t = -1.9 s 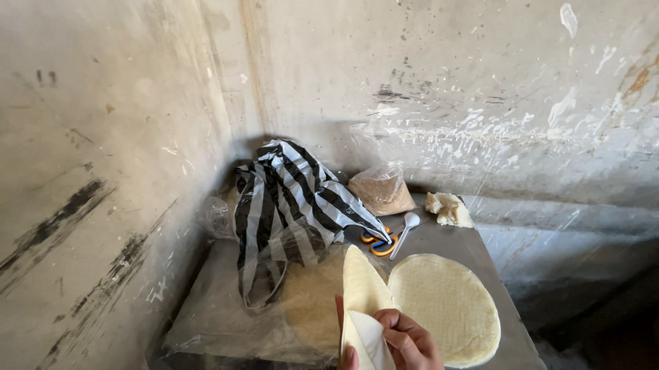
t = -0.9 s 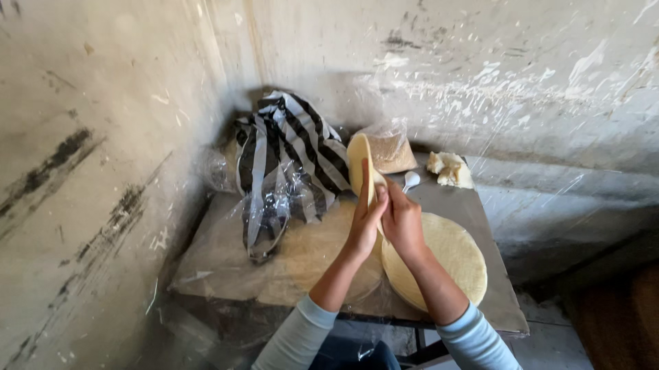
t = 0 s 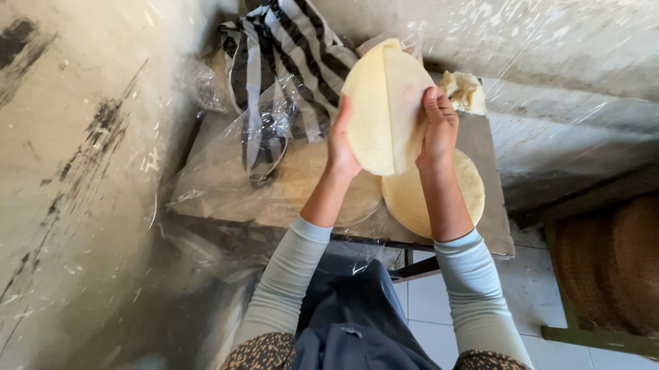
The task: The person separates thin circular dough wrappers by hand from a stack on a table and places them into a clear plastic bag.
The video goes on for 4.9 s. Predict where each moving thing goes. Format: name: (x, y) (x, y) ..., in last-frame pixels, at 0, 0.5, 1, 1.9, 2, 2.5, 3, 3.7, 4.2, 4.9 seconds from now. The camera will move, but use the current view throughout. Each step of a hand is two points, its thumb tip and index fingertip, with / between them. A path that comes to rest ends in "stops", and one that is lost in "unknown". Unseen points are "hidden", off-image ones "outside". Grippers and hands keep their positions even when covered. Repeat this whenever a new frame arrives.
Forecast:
stack of round dough wrappers: (371, 111) (382, 117) (381, 109) (357, 97) (358, 97) (359, 98) (373, 107) (389, 104) (395, 103) (396, 103)
thin round dough wrapper: (409, 108) (440, 117) (530, 128) (434, 184) (436, 184) (443, 185) (452, 184) stops
left hand: (347, 101)/(373, 91) (334, 96)/(358, 89) (320, 97)/(341, 86) (305, 93)/(327, 77) (304, 92)/(326, 77) (305, 90)/(327, 75) (325, 95)/(351, 81) (374, 112)/(384, 76) (368, 118)/(382, 75) (360, 122)/(383, 75)
right hand: (430, 93)/(419, 94) (477, 97)/(463, 88) (617, 92)/(604, 79) (425, 224)/(414, 201) (426, 227)/(414, 203) (417, 235)/(410, 210) (426, 201)/(422, 191) (378, 135)/(389, 129) (382, 132)/(382, 125) (381, 130)/(385, 124)

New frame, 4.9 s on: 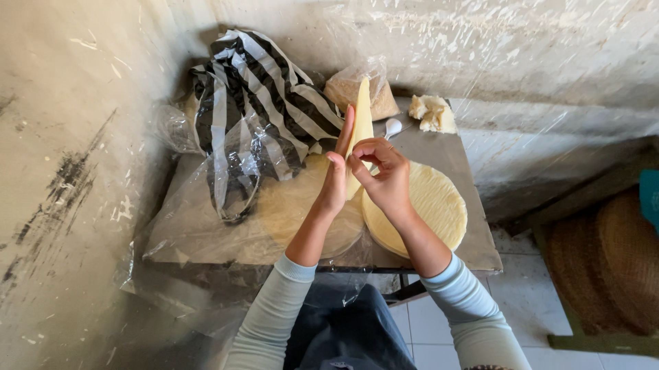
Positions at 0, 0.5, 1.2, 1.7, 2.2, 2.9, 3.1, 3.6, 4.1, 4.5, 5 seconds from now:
stack of round dough wrappers: (361, 134) (335, 143) (361, 139) (366, 128) (342, 133) (328, 127) (324, 133) (323, 133) (327, 135) (340, 137) (348, 133)
thin round dough wrapper: hidden (360, 136) (375, 151) (362, 156) (383, 142) (520, 144) (517, 118) (416, 210) stops
left hand: (326, 156)/(347, 108) (304, 139)/(337, 126) (342, 151)/(366, 129) (341, 145)/(345, 138) (321, 137)/(339, 130) (281, 135)/(300, 117) (277, 136)/(296, 120) (279, 136)/(298, 119) (285, 134)/(305, 117) (305, 135)/(340, 126) (326, 148)/(340, 131)
right hand: (351, 159)/(354, 154) (379, 144)/(374, 142) (390, 134)/(383, 136) (394, 146)/(383, 139) (410, 124)/(397, 124) (562, 116)/(548, 111) (499, 129)/(486, 122) (409, 244)/(396, 220) (402, 236)/(395, 210) (336, 167)/(336, 158) (334, 165)/(337, 153)

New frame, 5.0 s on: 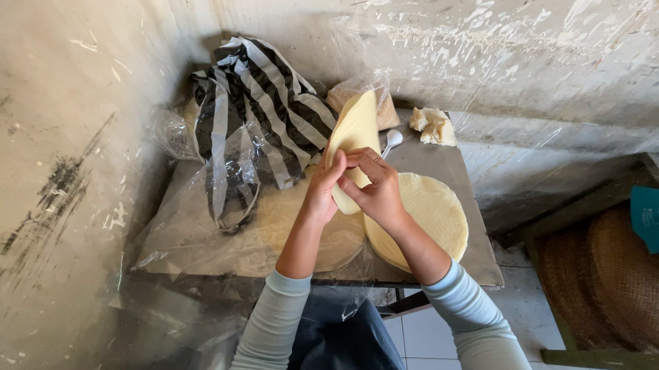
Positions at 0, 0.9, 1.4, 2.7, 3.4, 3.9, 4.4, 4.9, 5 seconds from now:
stack of round dough wrappers: (353, 144) (363, 196) (373, 180) (375, 158) (363, 135) (370, 92) (367, 65) (363, 71) (364, 64)
left hand: (330, 158)/(343, 141) (327, 166)/(330, 169) (339, 149)/(340, 149) (331, 103)/(348, 103) (329, 118)/(337, 125) (346, 110)/(362, 120) (350, 101)/(370, 122) (345, 117)/(365, 121) (348, 108)/(364, 108)
right hand: (339, 176)/(342, 164) (379, 154)/(391, 162) (383, 146)/(385, 136) (402, 132)/(395, 133) (402, 122)/(400, 120) (373, 90)/(376, 78) (368, 58)/(373, 49) (374, 60)/(376, 55) (374, 55)/(376, 51)

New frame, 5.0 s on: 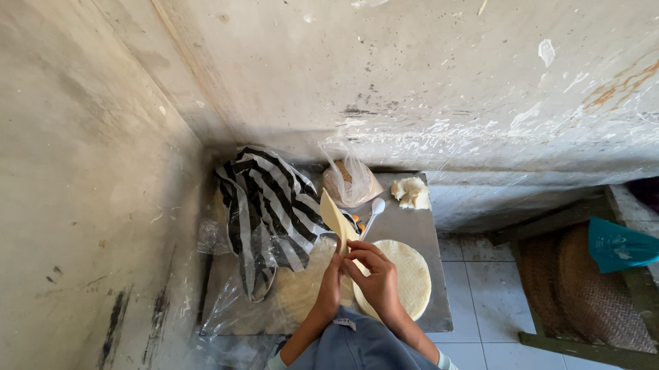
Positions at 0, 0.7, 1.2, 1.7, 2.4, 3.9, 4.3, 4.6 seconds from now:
stack of round dough wrappers: (343, 234) (342, 233) (341, 234) (340, 234) (345, 234) (344, 250) (344, 271) (348, 271)
left hand: (333, 257)/(346, 245) (332, 255)/(337, 234) (331, 255)/(336, 235) (331, 254)/(336, 232) (334, 257)/(343, 240) (328, 267)/(342, 262) (327, 265)/(314, 254) (342, 269)/(340, 264)

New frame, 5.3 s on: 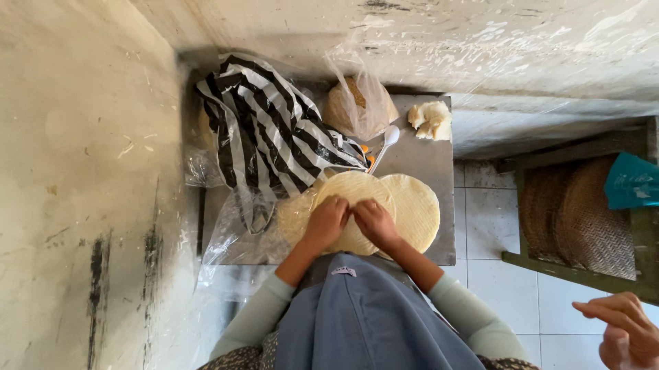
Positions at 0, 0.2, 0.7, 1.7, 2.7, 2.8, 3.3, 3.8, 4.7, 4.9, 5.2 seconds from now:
stack of round dough wrappers: (353, 212) (356, 214) (356, 215) (358, 216) (354, 221) (353, 219) (349, 221) (378, 193) (358, 200) (352, 201) (359, 192)
left hand: (347, 210)/(344, 207) (348, 220)/(346, 214) (351, 187)/(352, 182) (359, 188)/(353, 201) (329, 223)/(324, 208) (320, 224)/(311, 206) (331, 213)/(320, 189) (353, 219)/(354, 202) (323, 200)/(344, 193) (332, 210)/(344, 198) (338, 209)/(356, 201)
right hand: (357, 214)/(355, 209) (361, 221)/(362, 218) (360, 184)/(365, 184) (363, 184)/(367, 193) (376, 207)/(384, 195) (376, 205)/(387, 191) (378, 215)/(379, 205) (426, 172)/(430, 161) (358, 250)/(354, 238) (355, 238)/(363, 214) (354, 226)/(360, 214)

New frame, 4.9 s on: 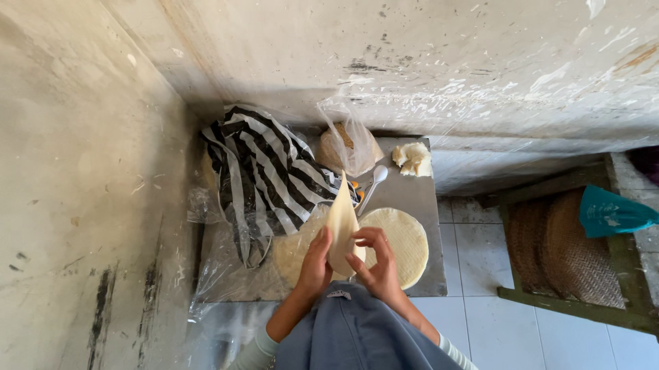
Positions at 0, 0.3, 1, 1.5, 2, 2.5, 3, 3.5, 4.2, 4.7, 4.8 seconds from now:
stack of round dough wrappers: (343, 226) (349, 218) (350, 205) (350, 222) (344, 206) (345, 206) (313, 196) (320, 201) (323, 204) stops
thin round dough wrapper: hidden hidden (364, 215) (385, 215) (404, 208) (441, 204) (452, 216) (389, 251) stops
left hand: (325, 236)/(336, 225) (330, 235)/(347, 228) (337, 235)/(347, 213) (324, 217)/(341, 214) (294, 206)/(317, 196) (289, 206)/(310, 195) (267, 200)/(287, 187) (276, 202)/(296, 190) (278, 204)/(298, 192) stops
right hand: (346, 259)/(352, 236) (345, 249)/(350, 238) (360, 221)/(359, 208) (401, 208)/(394, 206) (443, 205)/(437, 200) (493, 193)/(487, 191) (455, 206)/(452, 198) (406, 229)/(403, 224) (395, 214)/(398, 209) (399, 218)/(403, 212) (401, 218)/(403, 213)

